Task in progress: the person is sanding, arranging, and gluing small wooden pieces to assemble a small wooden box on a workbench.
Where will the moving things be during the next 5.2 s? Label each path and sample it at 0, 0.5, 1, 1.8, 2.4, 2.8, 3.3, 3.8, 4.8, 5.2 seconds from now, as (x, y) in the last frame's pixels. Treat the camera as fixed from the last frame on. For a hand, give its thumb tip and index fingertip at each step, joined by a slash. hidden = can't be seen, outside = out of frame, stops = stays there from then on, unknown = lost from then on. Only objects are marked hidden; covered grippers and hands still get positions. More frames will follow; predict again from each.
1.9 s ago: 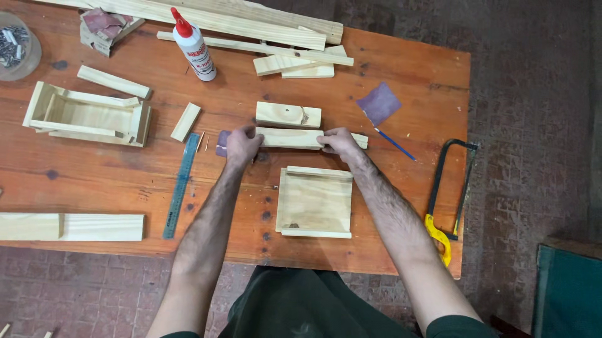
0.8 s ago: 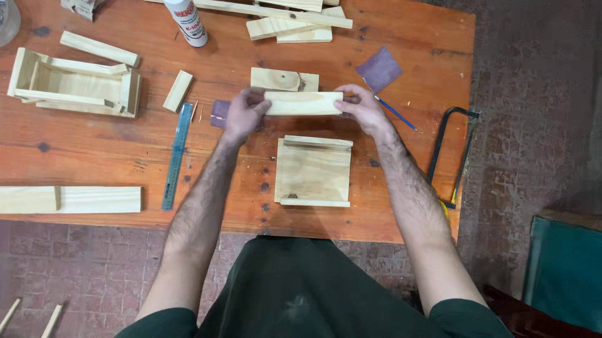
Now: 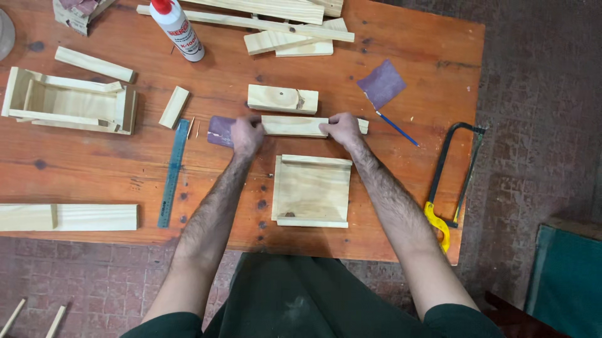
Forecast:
pale wooden slat with a knot: (283, 98) (283, 99) (292, 108) (309, 186) (379, 194) (357, 190) (352, 193) stops
wooden slat with a brown edge: hidden hidden hidden (309, 150) (242, 178) (264, 179) (276, 179) stops
left hand: (259, 121)/(260, 116) (254, 97)/(251, 91) (269, 122)/(263, 91) (282, 176)/(260, 160) (243, 198)/(244, 179) (266, 186)/(263, 172) (281, 192)/(273, 174) (280, 188)/(274, 173) stops
right hand: (321, 124)/(328, 119) (311, 100)/(318, 92) (316, 118)/(324, 87) (317, 186)/(337, 164) (374, 180)/(394, 171) (361, 174)/(361, 172) (351, 179)/(354, 177) stops

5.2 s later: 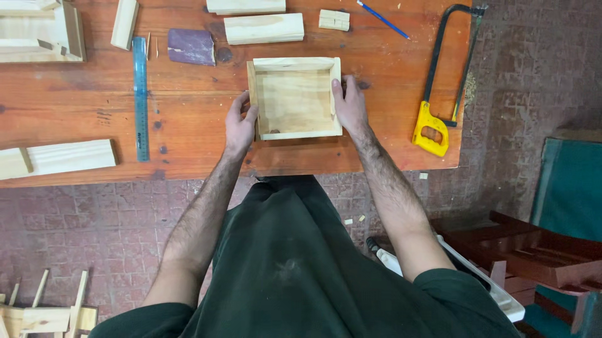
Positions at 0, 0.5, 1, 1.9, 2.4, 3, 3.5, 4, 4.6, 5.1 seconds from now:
left hand: (257, 105)/(250, 91) (256, 104)/(249, 89) (253, 97)/(247, 85) (253, 57)/(258, 56) (252, 55)/(256, 57) (255, 54)/(257, 57) (255, 58)/(255, 56) (262, 76)/(261, 67) stops
right hand: (335, 78)/(338, 81) (334, 79)/(338, 83) (337, 78)/(340, 81) (338, 56)/(331, 53) (337, 55)/(328, 55) (336, 56)/(328, 55) (331, 58)/(330, 52) (323, 70)/(319, 61) stops

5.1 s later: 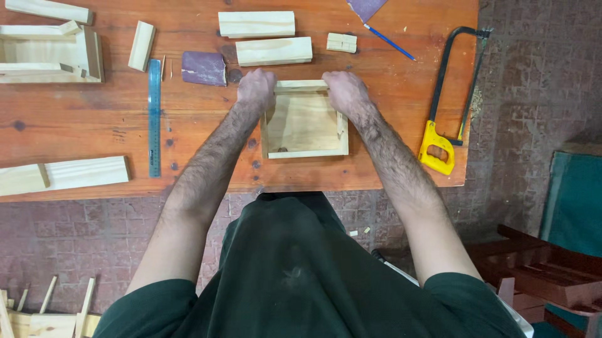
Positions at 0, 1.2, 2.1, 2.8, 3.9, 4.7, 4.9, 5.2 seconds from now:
left hand: (271, 95)/(270, 87) (269, 149)/(263, 145) (270, 147)/(263, 143) (304, 160)/(300, 138) (324, 151)/(326, 146) (323, 153)/(327, 149) (323, 152)/(327, 149) (326, 161)/(327, 145)
right hand: (330, 92)/(327, 83) (290, 162)/(287, 153) (289, 161)/(287, 150) (338, 168)/(359, 129) (342, 156)/(347, 154) (340, 161)/(348, 136) (336, 159)/(344, 136) (345, 157)/(348, 130)

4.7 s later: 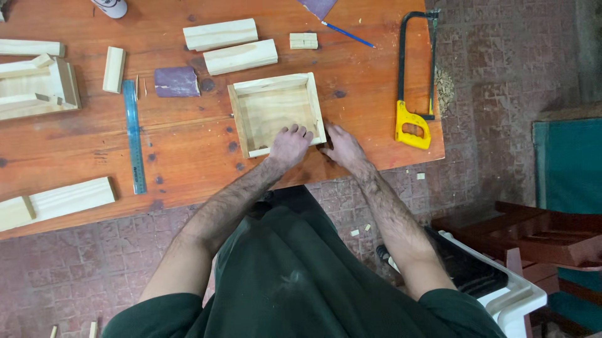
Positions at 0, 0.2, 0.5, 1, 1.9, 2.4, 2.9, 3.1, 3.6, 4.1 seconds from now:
left hand: (302, 146)/(305, 141) (302, 145)/(306, 141) (306, 153)/(304, 136) (235, 135)/(220, 124) (255, 161)/(242, 159) (256, 161)/(243, 159) (256, 162)/(243, 159) (257, 162)/(242, 159) (257, 161)/(243, 160) (228, 123)/(215, 110)
right hand: (320, 151)/(323, 125) (316, 149)/(319, 126) (324, 145)/(322, 119) (304, 128)/(302, 112) (265, 160)/(262, 152) (265, 158)/(261, 152) (265, 157)/(260, 152) (265, 157)/(260, 150) (270, 155)/(268, 149) (317, 98)/(326, 81)

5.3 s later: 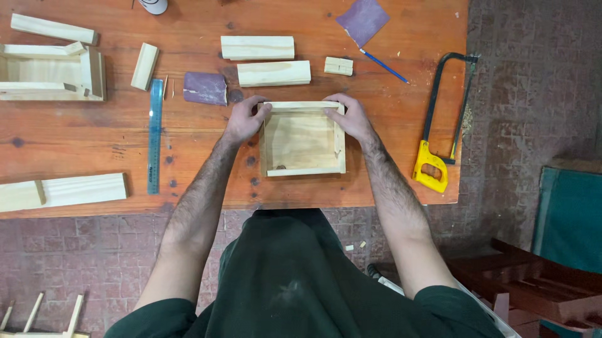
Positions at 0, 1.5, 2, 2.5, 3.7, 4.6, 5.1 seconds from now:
left hand: (270, 107)/(269, 102) (262, 102)/(265, 102) (247, 130)/(250, 112) (259, 134)/(256, 113) (266, 137)/(255, 115) stops
right hand: (324, 110)/(323, 100) (333, 108)/(332, 93) (355, 125)/(351, 108) (343, 129)/(344, 112) stops

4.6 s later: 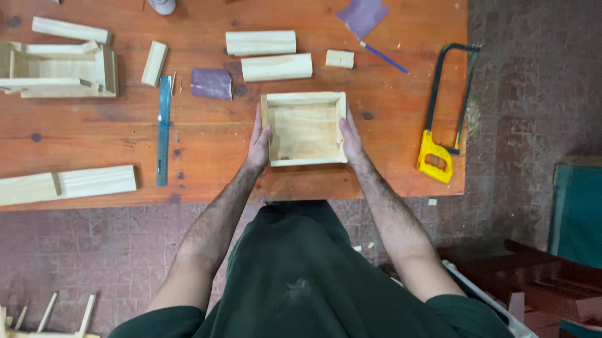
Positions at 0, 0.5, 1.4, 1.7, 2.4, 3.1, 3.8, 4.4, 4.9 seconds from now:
pale wooden slat with a knot: (342, 127) (340, 127) (341, 129) (341, 129) (345, 126) (354, 135) stops
wooden slat with a brown edge: (265, 130) (264, 129) (267, 129) (267, 130) (268, 129) (279, 136) stops
pale wooden slat with a dark streak: (303, 98) (302, 98) (300, 98) (299, 98) (305, 96) (316, 105) (320, 105) (314, 106) (317, 86)
plain pale wooden slat: (308, 161) (305, 161) (307, 161) (307, 161) (308, 161) (318, 168) stops
square wooden base panel: (304, 131) (303, 130) (305, 131) (305, 131) (306, 130) (317, 138) stops
left hand: (269, 126)/(259, 104) (267, 125)/(256, 103) (276, 126)/(263, 116) (277, 126)/(264, 118) (257, 121)/(260, 105) (280, 136)/(272, 114) (280, 132)/(273, 112) (291, 133)/(273, 116) (288, 132)/(278, 121)
right hand: (340, 117)/(346, 100) (343, 113)/(348, 97) (301, 104)/(299, 94) (299, 104)/(296, 84) (353, 116)/(349, 100) (361, 127)/(361, 111) (368, 122)/(369, 106) (316, 111)/(311, 100) (319, 89)/(314, 79)

